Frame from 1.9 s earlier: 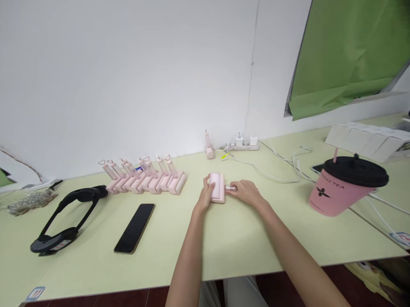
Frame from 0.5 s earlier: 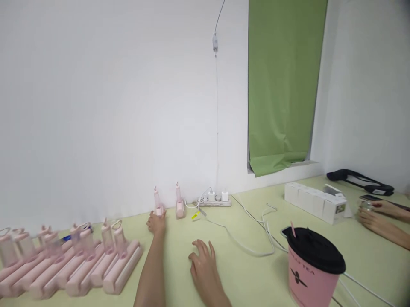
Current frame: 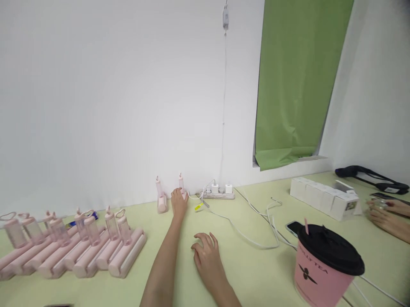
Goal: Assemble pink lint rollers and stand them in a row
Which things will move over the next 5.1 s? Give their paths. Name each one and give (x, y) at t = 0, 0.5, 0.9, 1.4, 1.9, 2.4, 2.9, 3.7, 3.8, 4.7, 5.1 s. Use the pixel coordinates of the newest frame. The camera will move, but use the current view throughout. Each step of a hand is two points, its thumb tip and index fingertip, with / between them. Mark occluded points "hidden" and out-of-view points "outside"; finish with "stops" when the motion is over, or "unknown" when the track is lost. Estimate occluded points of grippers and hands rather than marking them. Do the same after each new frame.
pink lint roller frame: (183, 194) (180, 204) (183, 234) (176, 252) (179, 254) (175, 259) (178, 254) (180, 243) (181, 247) (169, 253) (169, 253)
translucent roller cover: (181, 206) (180, 209) (175, 237) (162, 258) outside outside stops
white adhesive roll: hidden hidden (177, 236) (164, 256) (168, 257) (165, 260) (168, 251) (172, 239) (173, 241) (170, 244) (170, 244)
translucent pink roller handle: (181, 182) (178, 191) (192, 245) (189, 251) (191, 251) (188, 255) (192, 252) (189, 268) (187, 260) (213, 242) (195, 265)
pink handle cap with loop: (181, 175) (178, 181) hidden hidden hidden hidden hidden hidden hidden (179, 241) (185, 269)
left hand: (185, 194)/(181, 189) (181, 210)/(176, 205) (178, 254)/(183, 237) (161, 253)/(155, 239) outside/(29, 300) (180, 245)/(178, 245) (178, 244)/(170, 243) (181, 235)/(179, 225) (180, 237)/(180, 225) (176, 256)/(178, 264) (188, 272)/(187, 260)
right hand: (199, 251)/(192, 251) (202, 248)/(193, 245) (198, 248)/(196, 233) (194, 254)/(192, 247) (195, 253)/(193, 244) (194, 259)/(190, 247) (201, 251)/(201, 252) (201, 253)/(196, 253) (200, 253)/(197, 254) (203, 244)/(206, 258) (190, 264)/(189, 263)

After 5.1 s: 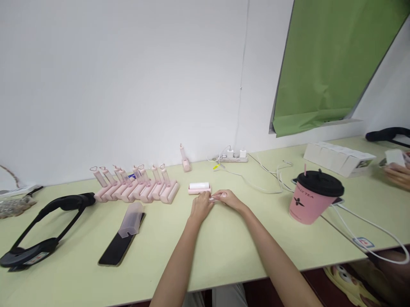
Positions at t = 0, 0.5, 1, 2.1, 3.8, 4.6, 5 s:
pink lint roller frame: (199, 191) (203, 191) (210, 198) (213, 198) hidden (220, 185) (220, 185)
white adhesive roll: (199, 186) (201, 186) (207, 193) (210, 194) (199, 202) (206, 195) (208, 194)
translucent pink roller handle: (218, 197) (231, 183) (237, 191) stops
pink handle cap with loop: (211, 199) (226, 198) (243, 198) stops
round pink end cap: hidden hidden hidden hidden (200, 197) (213, 192) (220, 190)
left hand: (212, 202)/(211, 196) (202, 192)/(201, 186) (208, 197)/(204, 190) (212, 200)/(208, 191) (200, 193)/(192, 188) (209, 200)/(206, 188) (207, 209)/(197, 188)
right hand: (215, 195)/(213, 197) (236, 187)/(239, 185) (218, 189)/(214, 188) (219, 193)/(212, 185) unknown

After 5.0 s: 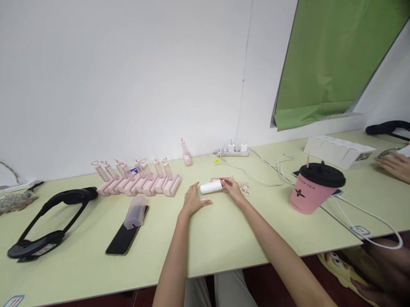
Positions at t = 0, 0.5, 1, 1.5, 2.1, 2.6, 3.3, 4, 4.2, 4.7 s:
white adhesive roll: (211, 188) (213, 188) (214, 195) (217, 197) (217, 185) (215, 187) (235, 179) (223, 184) stops
translucent pink roller handle: (242, 184) (242, 184) (253, 186) (253, 176) stops
round pink end cap: (199, 189) (194, 190) (193, 191) (193, 191) (193, 191) (193, 191) (194, 190) (225, 190) (221, 188) (219, 187)
round pink end cap: (222, 184) (226, 186) (231, 188) (231, 187) (218, 179) (215, 183) hidden hidden hidden hidden
left hand: (210, 203)/(200, 183) (194, 194)/(195, 186) (192, 188)/(192, 181) (227, 205)/(226, 192) (222, 186)/(213, 175) (218, 187)/(214, 177) (197, 191)/(198, 191) (223, 186)/(222, 185) (219, 184)/(219, 184) (217, 184)/(216, 184)
right hand: (221, 181)/(220, 180) (226, 182)/(222, 180) (235, 179)/(231, 178) (230, 191)/(229, 184) (226, 184)/(217, 176) (220, 186)/(213, 179) (240, 175)/(238, 175) (226, 180)/(223, 181) stops

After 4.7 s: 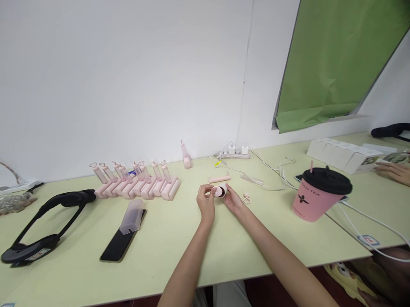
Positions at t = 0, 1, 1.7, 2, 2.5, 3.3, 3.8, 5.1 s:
white adhesive roll: (222, 189) (223, 191) (222, 189) (221, 191) (219, 190) (191, 187) (194, 186) (198, 188)
round pink end cap: (217, 191) (221, 195) (218, 193) (217, 194) (209, 192) hidden hidden (187, 189)
left hand: (215, 188)/(215, 188) (219, 191)/(218, 192) (214, 188)/(214, 188) (214, 188)/(214, 189) (208, 188)/(204, 185) (189, 187)/(180, 187) (190, 190)/(182, 186) (191, 190)/(189, 187)
right hand: (225, 184)/(223, 185) (226, 185)/(224, 185) (228, 183)/(228, 184) (227, 184)/(227, 186) (225, 185)/(228, 185) (228, 192)/(222, 185) (215, 193)/(211, 182) (209, 190)/(206, 187)

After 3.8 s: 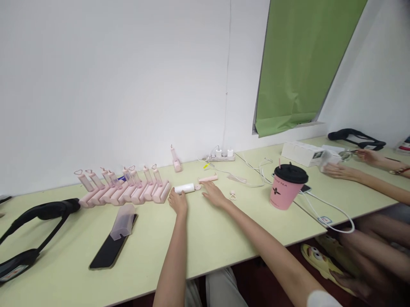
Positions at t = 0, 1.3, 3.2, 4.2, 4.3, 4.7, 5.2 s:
white adhesive roll: (184, 188) (189, 190) (189, 192) (194, 190) stops
round pink end cap: (198, 187) (200, 189) (206, 191) (204, 188) (203, 188) (201, 188) (199, 184)
left hand: (182, 192)/(174, 189) (182, 192)/(180, 190) (199, 192)/(188, 188) (200, 191)/(192, 185) (201, 191)/(192, 185) (202, 191)/(189, 185) (199, 187)/(190, 182)

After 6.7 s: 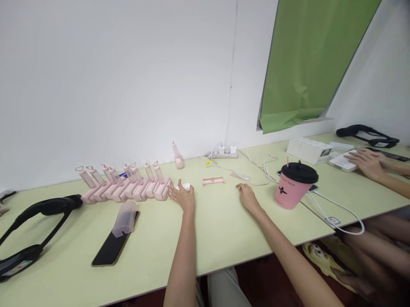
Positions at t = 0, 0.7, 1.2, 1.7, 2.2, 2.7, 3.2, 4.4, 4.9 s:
translucent pink roller handle: (241, 177) (234, 173) (211, 187) (214, 188) (214, 191) (215, 192) (216, 195) stops
pink handle cap with loop: (239, 188) hidden hidden (225, 183) (226, 188) (226, 188) (224, 190) (224, 197) (222, 194)
left hand: (190, 186)/(181, 180) (196, 188)/(196, 180) (209, 192)/(206, 183) (210, 192)/(210, 186) (211, 194)/(210, 189) (212, 197)/(211, 191) (216, 198)/(213, 196) (212, 200)/(212, 201) (212, 197)/(211, 197)
right hand: (244, 190)/(237, 187) (238, 174)/(236, 173) (218, 187)/(212, 182) (223, 185)/(222, 173) (225, 188)/(219, 184) (228, 188)/(225, 190) (228, 190)/(224, 192) (226, 197)/(226, 199) (221, 195)/(220, 195)

